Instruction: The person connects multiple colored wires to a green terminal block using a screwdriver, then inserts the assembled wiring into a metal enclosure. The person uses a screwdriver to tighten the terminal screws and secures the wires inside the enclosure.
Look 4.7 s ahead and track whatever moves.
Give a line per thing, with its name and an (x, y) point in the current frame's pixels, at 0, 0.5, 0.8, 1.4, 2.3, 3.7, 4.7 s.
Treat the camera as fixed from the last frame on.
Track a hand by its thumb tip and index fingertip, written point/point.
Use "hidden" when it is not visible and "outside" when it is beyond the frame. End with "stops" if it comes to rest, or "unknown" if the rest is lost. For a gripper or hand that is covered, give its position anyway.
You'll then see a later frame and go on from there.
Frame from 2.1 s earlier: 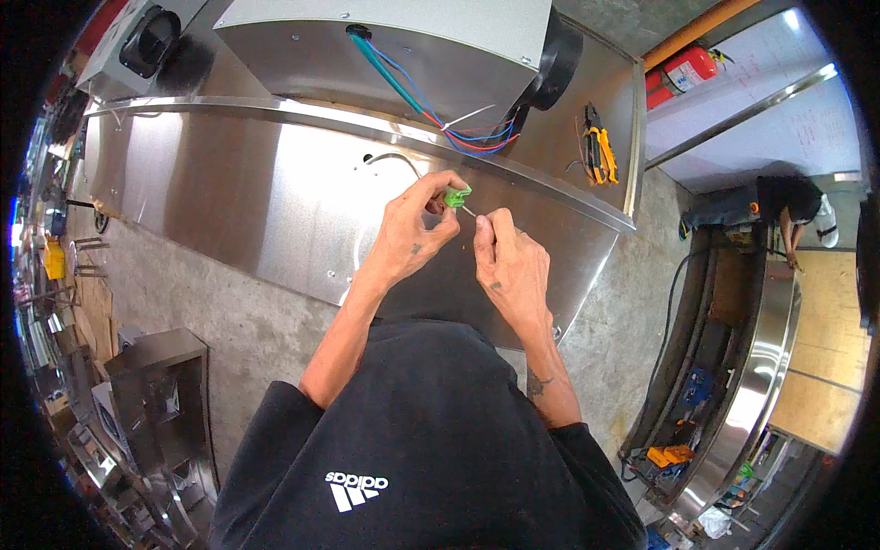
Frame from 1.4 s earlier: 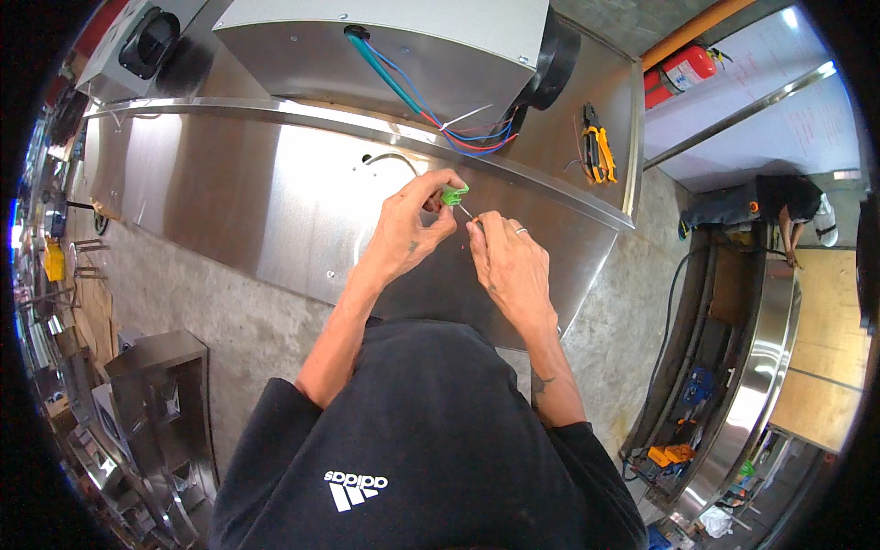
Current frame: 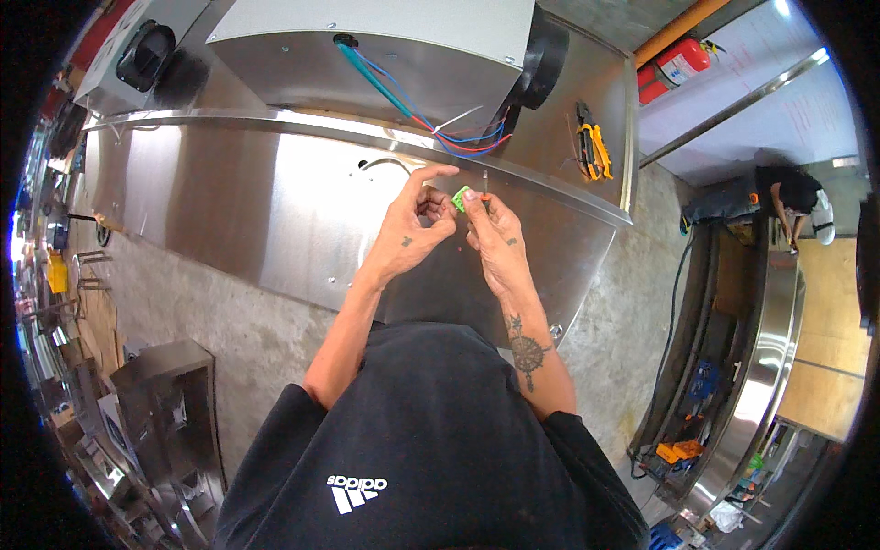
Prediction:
left hand: (450, 218)/(453, 174) (455, 209)/(448, 199) (447, 200)/(446, 194) (449, 199)/(447, 190) (451, 206)/(450, 200) (454, 212)/(446, 188) (454, 211)/(443, 189)

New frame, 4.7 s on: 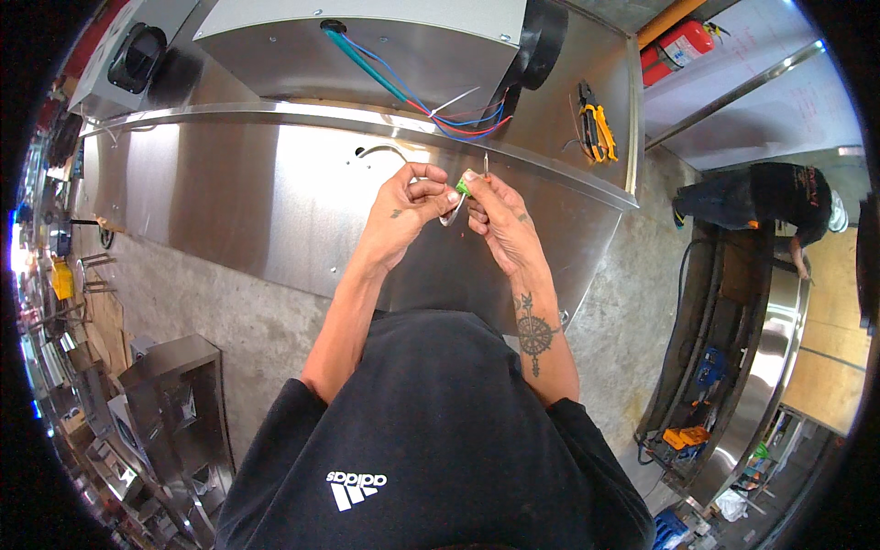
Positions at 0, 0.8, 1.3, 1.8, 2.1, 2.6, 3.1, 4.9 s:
small orange and black screwdriver: (485, 173) (494, 188) (490, 204) (483, 198) (483, 199) (481, 199) (486, 199) (483, 211)
left hand: (454, 196)/(443, 175) (457, 197)/(455, 166) (458, 197)/(457, 163) (457, 198)/(460, 167) (456, 199)/(460, 169) (456, 201)/(462, 168) (455, 199)/(463, 163) (449, 206)/(460, 172)
right hand: (469, 176)/(468, 186) (491, 188)/(491, 185) (486, 211)/(492, 197) (490, 220)/(484, 195) (486, 212)/(490, 200) (484, 212)/(496, 208) (488, 209)/(500, 205) (482, 215)/(496, 216)

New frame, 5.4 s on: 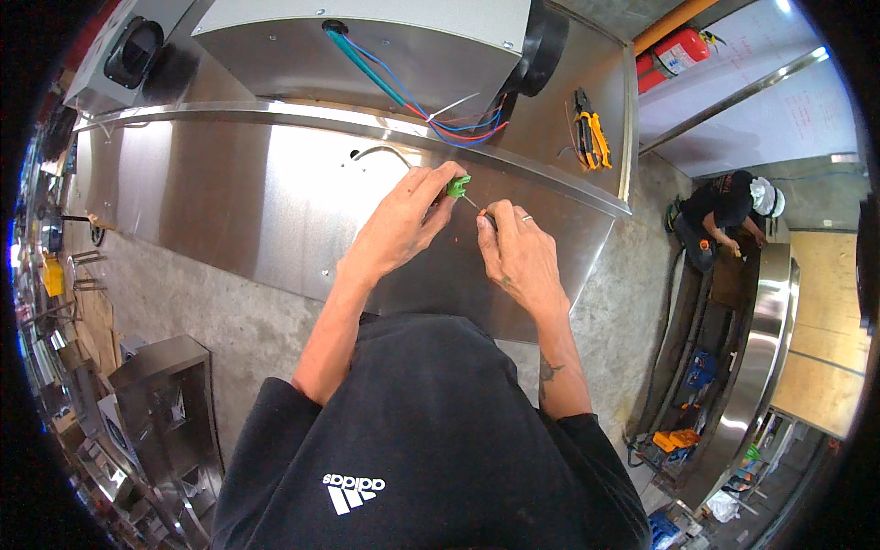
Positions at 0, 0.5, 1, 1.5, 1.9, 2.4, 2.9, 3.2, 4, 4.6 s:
green terminal block: (458, 186) (463, 199) (468, 195) (468, 199) (463, 202) (466, 204) (463, 206) (455, 185) (466, 186) (463, 184)
small orange and black screwdriver: (484, 213) (487, 217) (491, 218) (483, 218) (476, 218) (476, 218) (475, 219) (505, 193) (497, 191) (495, 188)
left hand: (447, 204)/(462, 170) (451, 214)/(467, 184) (455, 211)/(469, 181) (453, 216)/(469, 184) (450, 216)/(467, 186) (451, 220)/(468, 189) (451, 219)/(467, 191) (451, 204)/(455, 170) (448, 201)/(444, 189) (446, 199)/(445, 192)
right hand: (481, 221)/(493, 217) (491, 218)/(497, 233) (485, 224)/(494, 221) (482, 230)/(493, 238) (476, 233)/(484, 224) (476, 228)/(486, 227) (479, 219)/(478, 236) (491, 201)/(488, 193) (480, 183)/(476, 189) (475, 180)/(473, 186)

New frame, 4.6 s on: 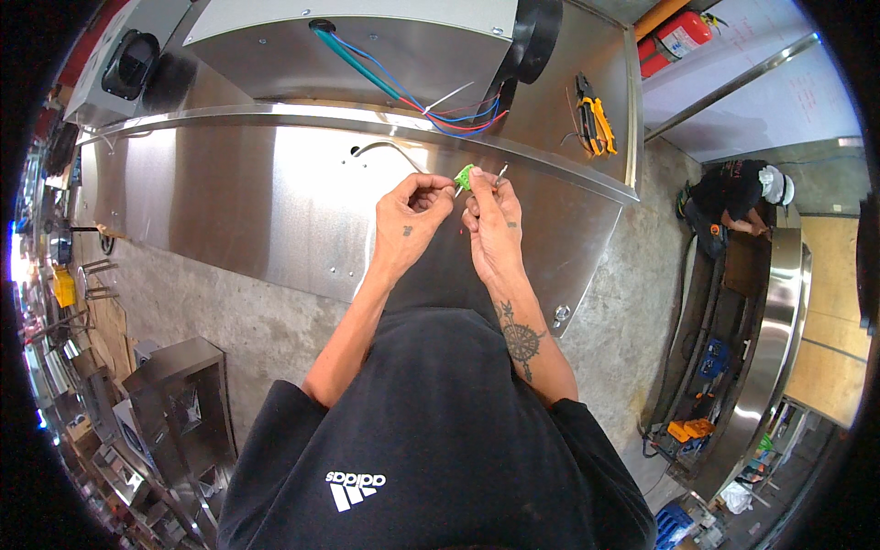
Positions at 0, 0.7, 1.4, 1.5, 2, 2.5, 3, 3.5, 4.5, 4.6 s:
small orange and black screwdriver: (498, 179) (496, 178) (493, 178) (493, 178) (490, 182) (490, 179) (494, 180) (493, 182) (480, 199) (480, 199)
left hand: (448, 192)/(447, 184) (456, 194)/(441, 181) (457, 197)/(453, 172) (456, 198)/(453, 172) (452, 192)/(451, 169) (454, 194)/(453, 167) (454, 196)/(452, 171) (457, 199)/(457, 167) stops
right hand: (476, 172)/(476, 177) (467, 173)/(472, 173) (466, 174)/(469, 179) (468, 175)/(467, 181) (458, 188)/(466, 176) (456, 188)/(467, 174) (469, 180)/(468, 172) (467, 184)/(467, 175) (482, 213)/(480, 195) (483, 214)/(480, 196)

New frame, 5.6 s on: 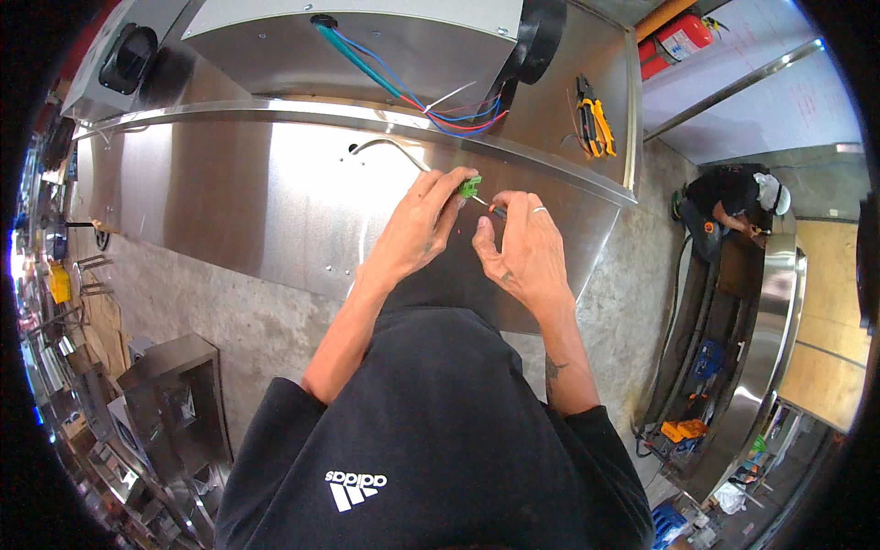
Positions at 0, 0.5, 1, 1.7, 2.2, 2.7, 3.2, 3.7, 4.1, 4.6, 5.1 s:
small orange and black screwdriver: (494, 209) (492, 212) (491, 209) (487, 205) (492, 211) (491, 213) (486, 204) (485, 205) (484, 207) (508, 191) (485, 187)
left hand: (459, 203)/(473, 172) (456, 211)/(470, 181) (455, 208)/(468, 178) (454, 203)/(469, 174) (455, 204)/(470, 175) (454, 207)/(467, 177) (456, 210)/(469, 180) (453, 209)/(466, 179) (451, 205)/(467, 175) (447, 195)/(460, 160) (455, 202)/(455, 172)
right hand: (492, 213)/(500, 207) (491, 213)/(503, 207) (487, 209)/(500, 210) (490, 207)/(501, 204) (492, 208)/(501, 214) (493, 207)/(503, 210) (494, 206)/(503, 203) (487, 207)/(497, 211) (488, 201)/(493, 220) (505, 187)/(497, 165) (468, 181)/(465, 186)

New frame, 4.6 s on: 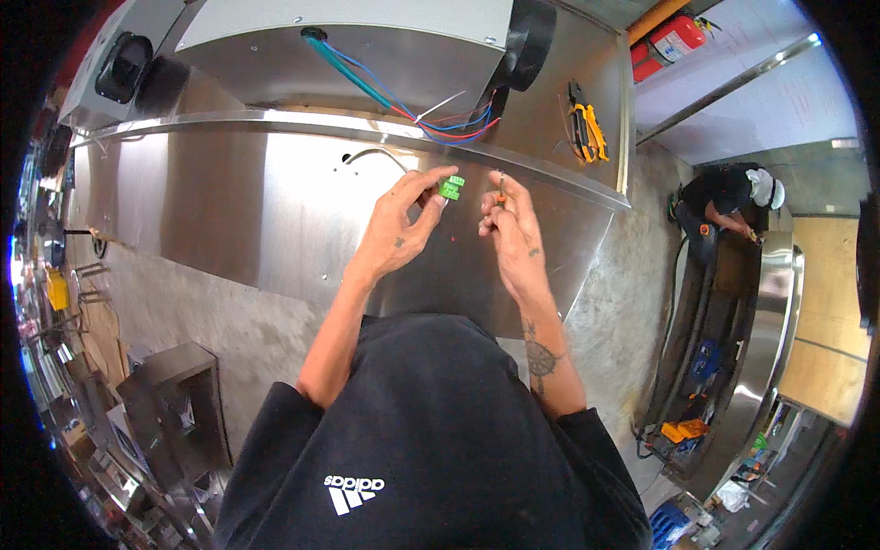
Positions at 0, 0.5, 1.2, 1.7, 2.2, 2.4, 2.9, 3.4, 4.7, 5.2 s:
green terminal block: (451, 187) (453, 199) (478, 196) hidden hidden hidden hidden (364, 255) (477, 196) (457, 206)
small orange and black screwdriver: (500, 199) (477, 195) (511, 130) hidden hidden hidden hidden (514, 145) stops
white sheathed cable: (401, 165) (405, 169) (409, 168) (386, 157) (386, 157) (386, 157) (386, 157) (386, 157) (423, 173) (413, 167)
bundle of colored wires: (403, 113) (403, 113) (403, 113) (411, 121) (411, 121) (407, 122) (395, 118) (379, 119) (349, 158) (346, 150)
left hand: (440, 203)/(452, 169) (448, 211)/(448, 181) (483, 182)/(475, 169) (461, 159)/(462, 140) (472, 174)/(474, 147) (464, 174)/(465, 150) (460, 175)/(461, 157) (392, 140)/(400, 129) (314, 200)/(324, 196) (393, 205)/(392, 190)
right hand: (497, 195)/(489, 172) (460, 190)/(458, 194) (518, 137)/(522, 125) (487, 123)/(481, 128) (489, 151)/(483, 148) (485, 148)/(478, 141) (482, 158)/(479, 144) (427, 218)/(430, 209) (460, 208)/(456, 186) (440, 228)/(449, 194)

